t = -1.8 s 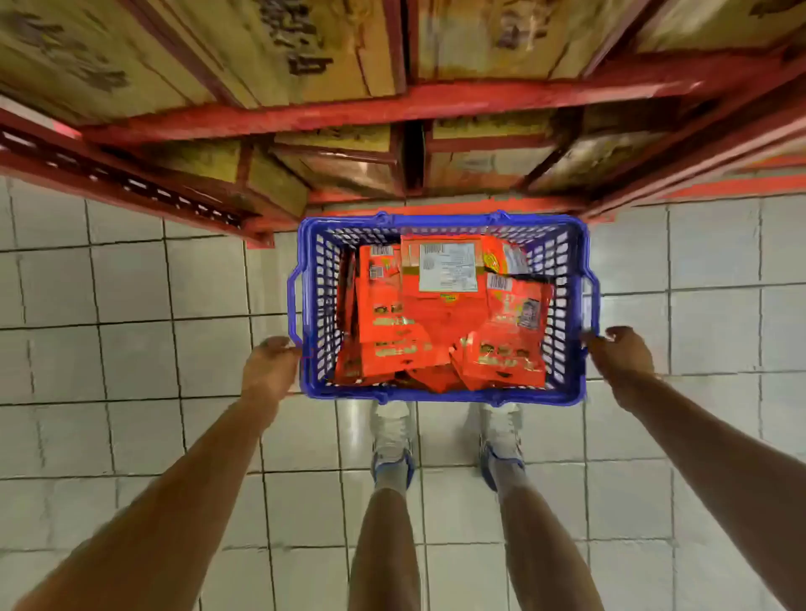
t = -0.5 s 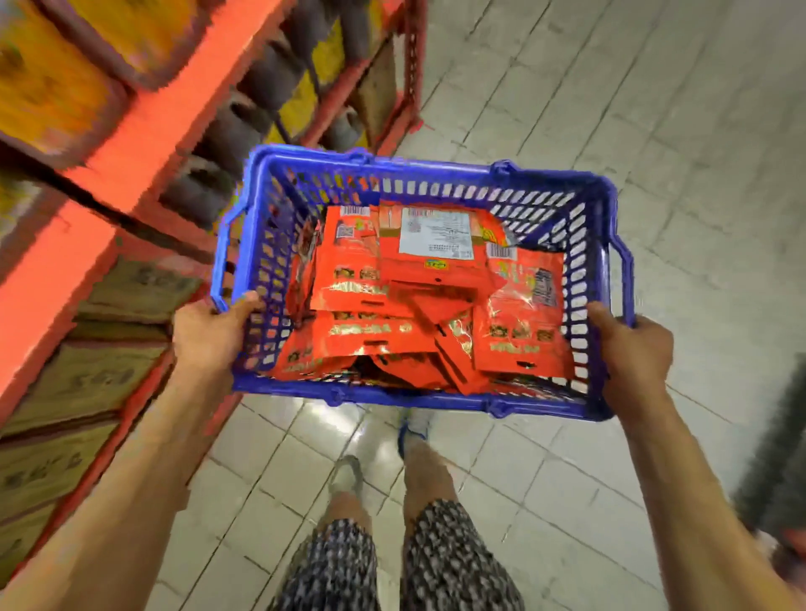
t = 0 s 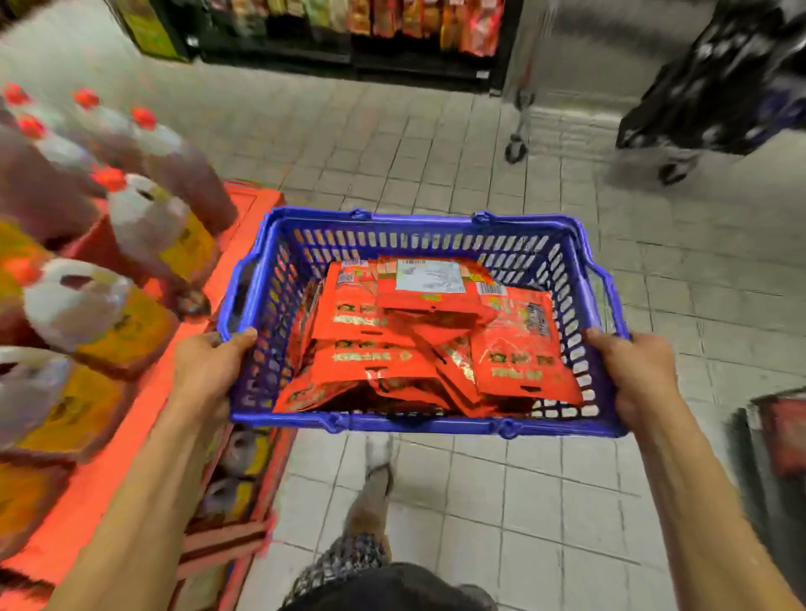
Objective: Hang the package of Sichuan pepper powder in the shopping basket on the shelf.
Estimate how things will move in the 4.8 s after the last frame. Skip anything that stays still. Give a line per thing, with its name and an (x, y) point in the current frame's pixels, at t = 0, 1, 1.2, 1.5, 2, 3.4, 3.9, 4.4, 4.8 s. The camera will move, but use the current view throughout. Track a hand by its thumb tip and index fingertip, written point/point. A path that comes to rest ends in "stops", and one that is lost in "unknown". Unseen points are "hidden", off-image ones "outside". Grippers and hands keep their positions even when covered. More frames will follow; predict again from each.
blue shopping basket: (426, 322) (453, 76) (441, 48) (427, 17) outside (415, 59) (417, 76) stops
red Sichuan pepper powder packet: (429, 285) (429, 285) (429, 285) (429, 285) (429, 285) (429, 285) (429, 285) (418, 68) (408, 51)
left hand: (253, 333)/(252, 345) (355, 64)/(348, 80) (354, 38)/(351, 46) (351, 2)/(346, 17) outside (380, 44)/(375, 50) (380, 68)/(380, 68) (397, 66)/(398, 69) (405, 51)/(407, 48)
right hand: (582, 337)/(587, 345) (539, 58)/(544, 63) (522, 31)/(526, 35) outside/(503, 3) outside (450, 51)/(449, 59) (449, 72)/(449, 79) (420, 71)/(420, 73) (415, 53)/(414, 53)

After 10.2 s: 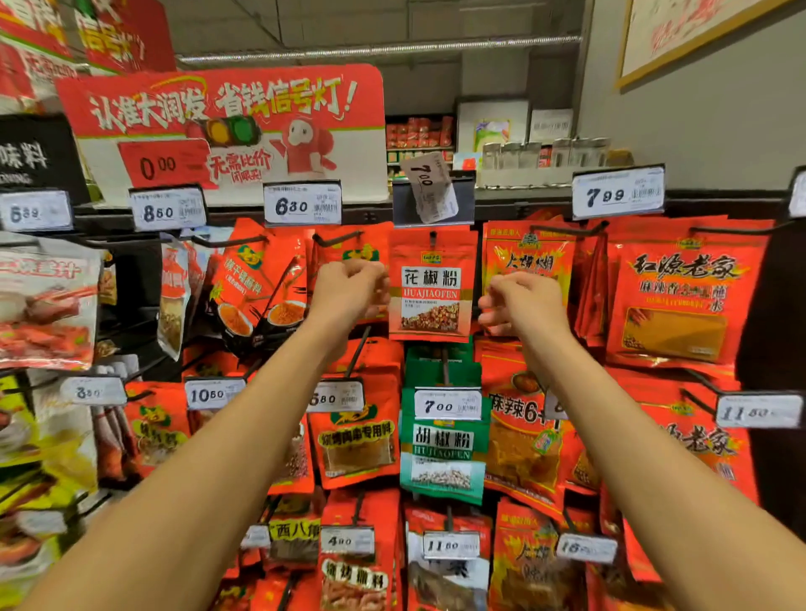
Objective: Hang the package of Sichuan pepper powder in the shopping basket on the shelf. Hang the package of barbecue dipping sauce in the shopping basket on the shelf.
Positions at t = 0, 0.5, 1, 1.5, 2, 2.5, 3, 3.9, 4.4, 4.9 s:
red Sichuan pepper powder packet: hidden outside outside outside outside outside outside outside (371, 517) (333, 441)
red Sichuan pepper powder packet: hidden hidden hidden hidden outside outside outside outside (505, 529) (455, 349)
left hand: (381, 268)/(389, 274) (377, 532)/(391, 538) outside outside outside outside outside outside (376, 491)/(375, 478) (332, 400)/(335, 403)
right hand: (495, 287)/(485, 294) (511, 530)/(507, 543) outside outside outside outside outside outside (524, 442)/(516, 448) (482, 276)/(478, 286)

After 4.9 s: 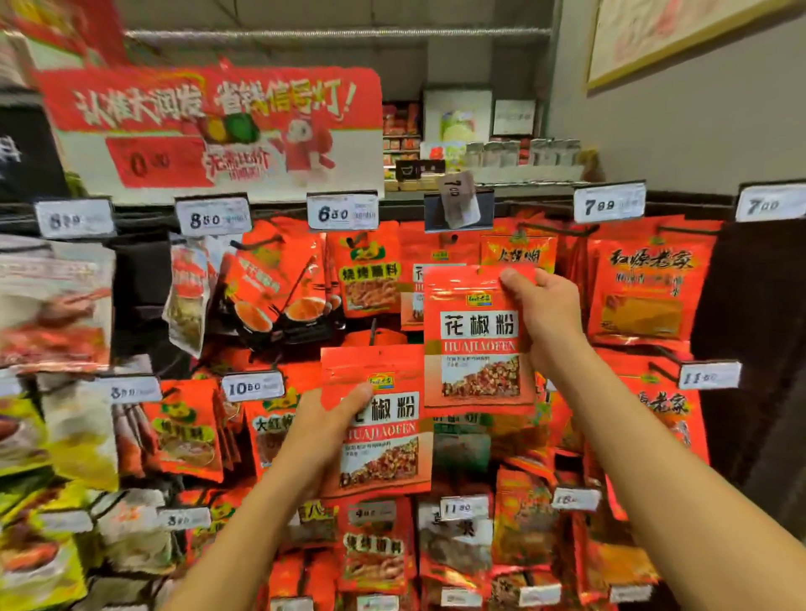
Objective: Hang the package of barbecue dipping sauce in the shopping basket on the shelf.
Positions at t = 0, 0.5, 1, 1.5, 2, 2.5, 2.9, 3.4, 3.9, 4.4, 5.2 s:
red Sichuan pepper powder packet: (377, 422) (344, 373) (359, 374) (442, 324) (451, 299) (450, 298) (446, 295) (446, 282) stops
red Sichuan pepper powder packet: (477, 338) (452, 296) (453, 298) (450, 241) hidden hidden hidden hidden hidden hidden hidden
left hand: (378, 386)/(376, 389) (330, 340)/(337, 349) (345, 339)/(353, 348) (426, 272)/(432, 284) (430, 243)/(433, 252) (424, 270)/(430, 291) (411, 246)/(411, 276) (405, 266)/(405, 276) (381, 451)/(394, 457) outside outside
right hand: (498, 275)/(496, 283) (470, 237)/(472, 250) (472, 235)/(480, 260) (457, 261)/(458, 270) (478, 236)/(473, 258) (486, 271)/(485, 299) (476, 244)/(483, 275) (500, 267)/(495, 271) (523, 456)/(523, 471) outside outside

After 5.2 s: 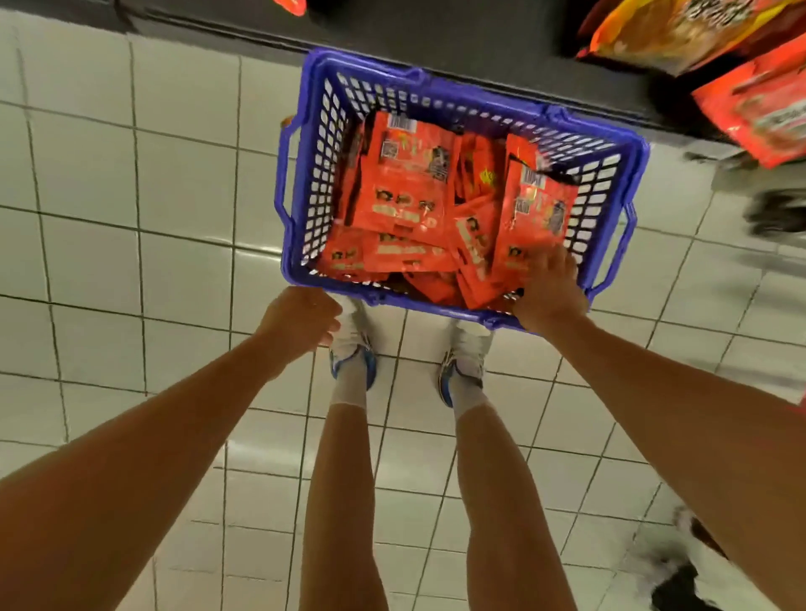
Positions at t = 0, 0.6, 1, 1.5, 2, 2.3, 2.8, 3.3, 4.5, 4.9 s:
orange barbecue dip packet with yellow label: hidden (506, 235) (490, 233) (550, 212) hidden hidden hidden hidden hidden hidden
red and black spicy dry dip packet: (533, 227) (439, 271) (406, 238) (401, 213) outside hidden hidden hidden hidden hidden
left hand: (331, 310)/(338, 313) (416, 289)/(444, 228) (381, 255)/(384, 240) (390, 219)/(388, 202) unknown
right hand: (501, 299)/(536, 248) (480, 300)/(452, 296) (514, 236)/(540, 212) (623, 163)/(601, 171) unknown

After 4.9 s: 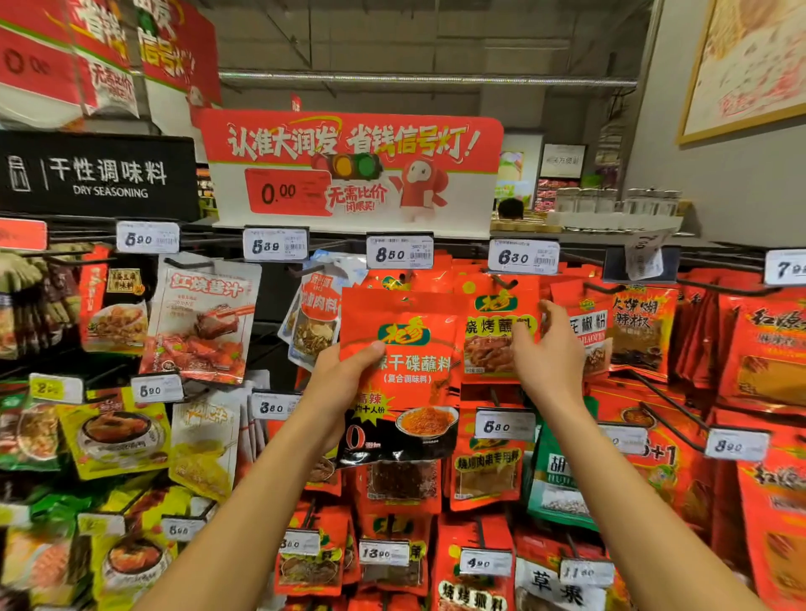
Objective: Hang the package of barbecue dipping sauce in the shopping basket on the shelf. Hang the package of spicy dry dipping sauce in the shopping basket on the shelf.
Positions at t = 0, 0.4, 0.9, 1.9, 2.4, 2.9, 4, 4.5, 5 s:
red and black spicy dry dip packet: (399, 374) (406, 360) (402, 347) (412, 323) (404, 323) (404, 323) hidden hidden hidden
left hand: (381, 341)/(385, 337) (382, 311)/(384, 315) (374, 271)/(376, 286) (384, 276)/(379, 284) (357, 312)/(364, 317) (447, 512)/(457, 527) outside outside outside
right hand: (521, 322)/(537, 302) (432, 296)/(428, 306) (430, 275)/(431, 303) (429, 278)/(438, 283) (456, 319)/(446, 321) (602, 575)/(595, 587) outside outside outside

